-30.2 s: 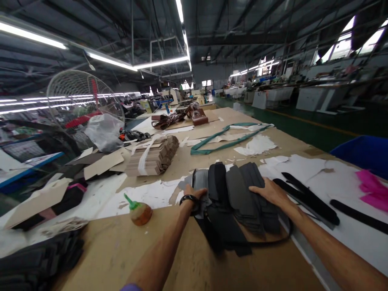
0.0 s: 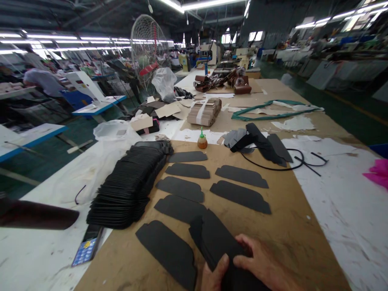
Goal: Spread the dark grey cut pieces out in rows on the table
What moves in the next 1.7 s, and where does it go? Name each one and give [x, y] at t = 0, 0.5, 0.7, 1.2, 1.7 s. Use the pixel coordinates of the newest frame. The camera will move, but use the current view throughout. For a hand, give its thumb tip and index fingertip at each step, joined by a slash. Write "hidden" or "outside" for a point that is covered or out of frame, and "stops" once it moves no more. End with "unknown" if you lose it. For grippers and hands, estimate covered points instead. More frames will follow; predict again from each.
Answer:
small stack of dark grey cut pieces: [219, 247] [218, 254] [217, 257] [216, 264] [226, 282]
dark grey cut piece: hidden [245, 244] [259, 230] [247, 221] [247, 221]
right hand: [237, 256]/[234, 242] [253, 240]/[261, 249] [259, 236]/[267, 246] [230, 268]/[229, 261] [242, 285]/[238, 279]

